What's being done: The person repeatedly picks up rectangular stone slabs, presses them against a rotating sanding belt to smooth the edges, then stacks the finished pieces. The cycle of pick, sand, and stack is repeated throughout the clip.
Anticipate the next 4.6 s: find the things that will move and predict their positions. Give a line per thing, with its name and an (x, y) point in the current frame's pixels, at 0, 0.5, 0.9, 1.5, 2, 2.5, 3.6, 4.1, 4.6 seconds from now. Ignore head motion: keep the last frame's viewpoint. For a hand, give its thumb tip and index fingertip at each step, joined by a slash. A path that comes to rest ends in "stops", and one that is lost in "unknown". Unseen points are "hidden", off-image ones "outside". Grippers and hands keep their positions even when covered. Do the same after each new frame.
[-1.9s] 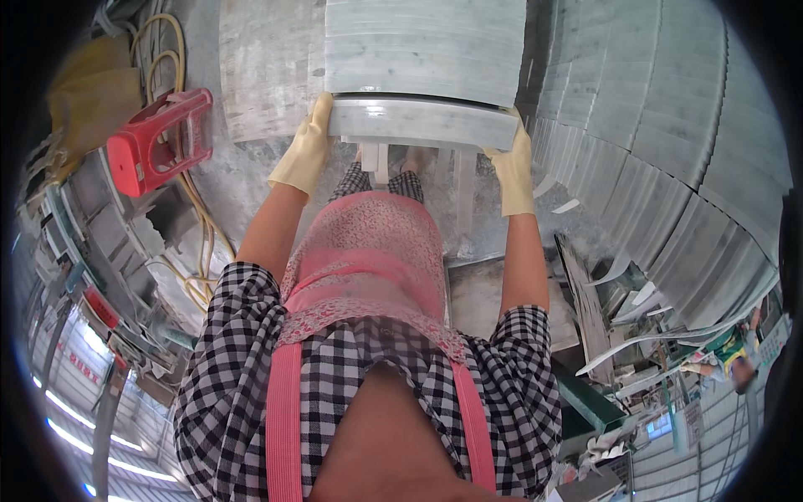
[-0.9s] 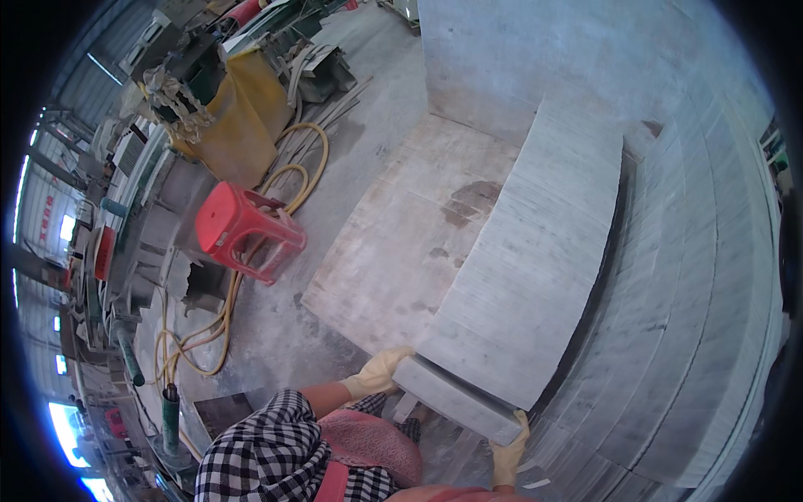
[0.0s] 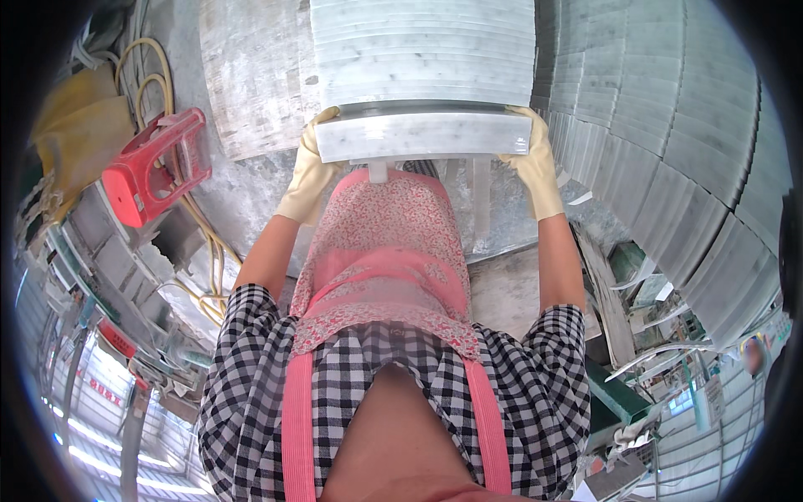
stack of grey marble slabs: (423, 134) (426, 145) (412, 197) (396, 187) (431, 139) (438, 128) (436, 119) (441, 127) (435, 123)
left hand: (349, 142)/(339, 114) (347, 154)/(328, 121) (347, 220)/(335, 178) (334, 205)/(321, 167) (366, 140)/(350, 128) (367, 116)/(352, 111) (328, 141)/(353, 133) (384, 141)/(353, 130) (346, 126)/(351, 135)
right hand: (494, 148)/(510, 111) (501, 159)/(518, 122) (476, 209)/(489, 175) (459, 184)/(470, 156) (507, 120)/(513, 125) (495, 115)/(515, 118) (447, 129)/(432, 137) (462, 131)/(443, 124) (453, 138)/(436, 144)

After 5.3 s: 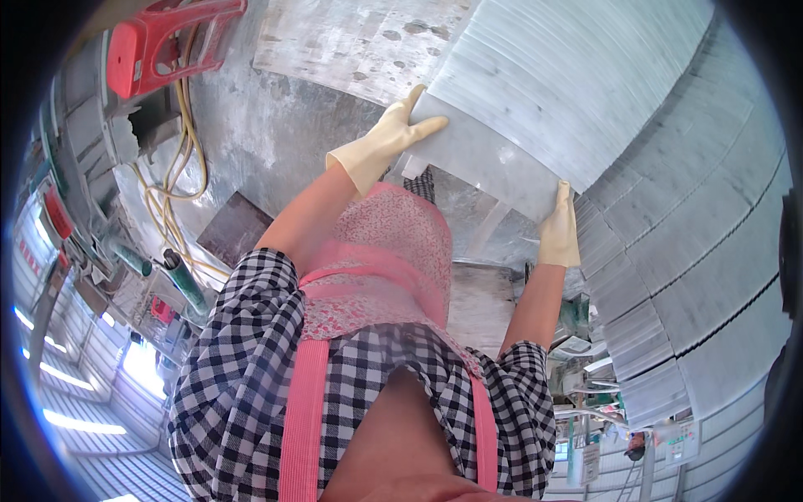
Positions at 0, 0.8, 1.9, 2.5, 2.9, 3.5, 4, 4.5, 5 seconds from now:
stack of grey marble slabs: (487, 157) (479, 153) (492, 138) (526, 186) stops
left hand: (444, 122)/(423, 89) (423, 95)/(413, 84) (391, 59)/(383, 38) (297, 86)/(302, 82) (326, 66)/(323, 66) (439, 104)/(413, 112) (377, 94)/(371, 88) (470, 135)/(465, 125) (450, 146)/(445, 136)
right hand: (565, 184)/(551, 177) (553, 170)/(552, 171) (538, 136)/(548, 131) (488, 127)/(487, 131) (432, 223)/(426, 219) (315, 267)/(304, 259) (306, 261)/(301, 251) (315, 278)/(309, 267) (326, 380)/(325, 374)

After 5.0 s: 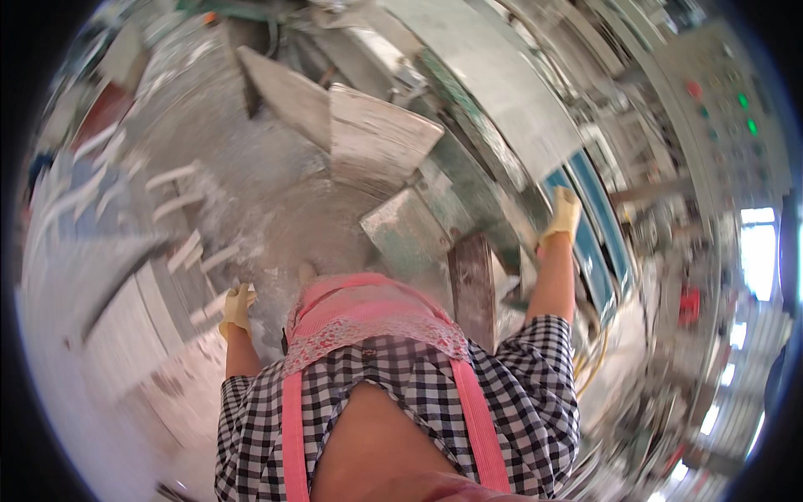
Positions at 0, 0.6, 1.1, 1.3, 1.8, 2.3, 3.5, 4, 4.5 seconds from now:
single grey marble slab: (552, 153) (545, 142) (552, 148) (547, 141) (570, 111) (270, 207) (182, 303) stops
left hand: (244, 285)/(247, 288) (321, 381)/(324, 383) (307, 370)/(308, 374) (302, 371)/(304, 374) (308, 386)/(309, 389) (300, 420)/(303, 417) (346, 436)/(354, 429) (338, 434)/(348, 429) (310, 435)/(317, 431)
right hand: (555, 189)/(552, 191) (547, 140)/(552, 148) (567, 140)/(558, 153) (567, 133)/(560, 146) (592, 118)/(577, 119) (276, 207)/(278, 195) (183, 299)/(192, 303) (184, 300)/(206, 295) (199, 288)/(207, 284)

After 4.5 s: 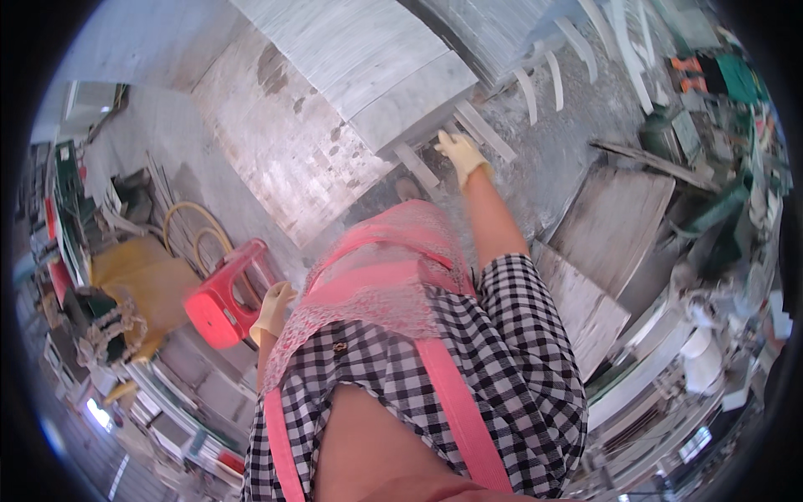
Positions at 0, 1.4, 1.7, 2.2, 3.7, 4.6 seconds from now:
left hand: (289, 288)/(292, 287) (355, 143)/(350, 145) (356, 129)/(355, 144) (355, 138)/(353, 151) (283, 223)/(287, 218) (308, 250)/(311, 245)
right hand: (440, 133)/(440, 136) (379, 146)/(392, 115) (422, 100)/(436, 82) (441, 66)/(452, 58) (474, 293)/(479, 291) (460, 347)/(458, 345)

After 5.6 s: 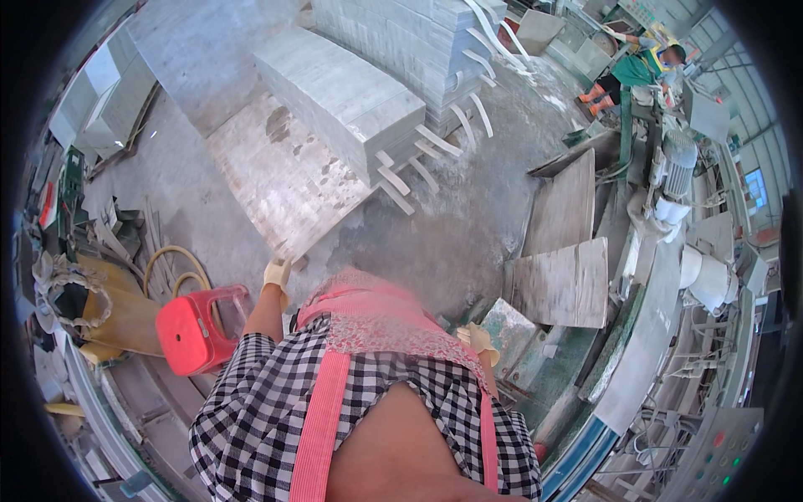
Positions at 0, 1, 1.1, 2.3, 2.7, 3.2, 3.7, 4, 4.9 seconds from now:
long white strip: (487, 25) (487, 25) outside outside (380, 25) (338, 15) (324, 45) (323, 43) (323, 63)
long white strip: (508, 31) (508, 31) outside (442, 3) (392, 44) (345, 25) (332, 61) (335, 56) (328, 30)
left hand: (288, 261)/(284, 262) (284, 230)/(285, 234) (285, 238)/(287, 243) (376, 37)/(386, 48) (347, 27)/(370, 35) (303, 5)/(315, 6) (350, 111)/(355, 121) (376, 95)/(384, 99) (358, 103)/(350, 109)
right hand: (470, 321)/(464, 323) (490, 37)/(492, 41) (476, 16)/(488, 12) (449, 28)/(454, 22) (481, 131)/(482, 107) (435, 109)/(435, 88) (371, 116)/(376, 106) (381, 96)/(385, 97) (380, 128)/(382, 122)

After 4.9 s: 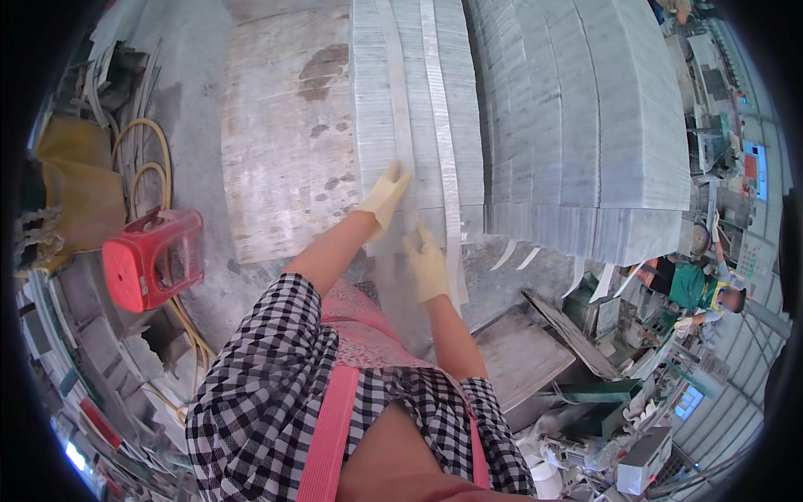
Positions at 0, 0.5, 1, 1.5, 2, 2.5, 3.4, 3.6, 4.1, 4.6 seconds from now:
long white strip: (400, 113) (401, 96) (399, 120) (421, 170) (421, 170) (421, 170) (422, 149) (415, 128) (413, 121) (412, 135)
long white strip: (440, 119) (440, 119) (440, 119) (467, 185) (495, 221) (505, 184) (528, 194) stops
left hand: (411, 180)/(402, 162) (367, 186)/(368, 180) (336, 207)/(340, 204) (333, 208)/(336, 207) (310, 235)/(312, 234) (315, 242)/(315, 241) (307, 241)/(307, 239) (299, 244)/(298, 239) stops
right hand: (407, 239)/(420, 219) (408, 224)/(420, 210) (395, 223)/(414, 206) (450, 234)/(470, 227) (444, 232)/(463, 215) (453, 239)/(467, 218) (391, 249)/(415, 219) (389, 243)/(404, 212) (400, 249)/(404, 219) (396, 238)/(400, 209)

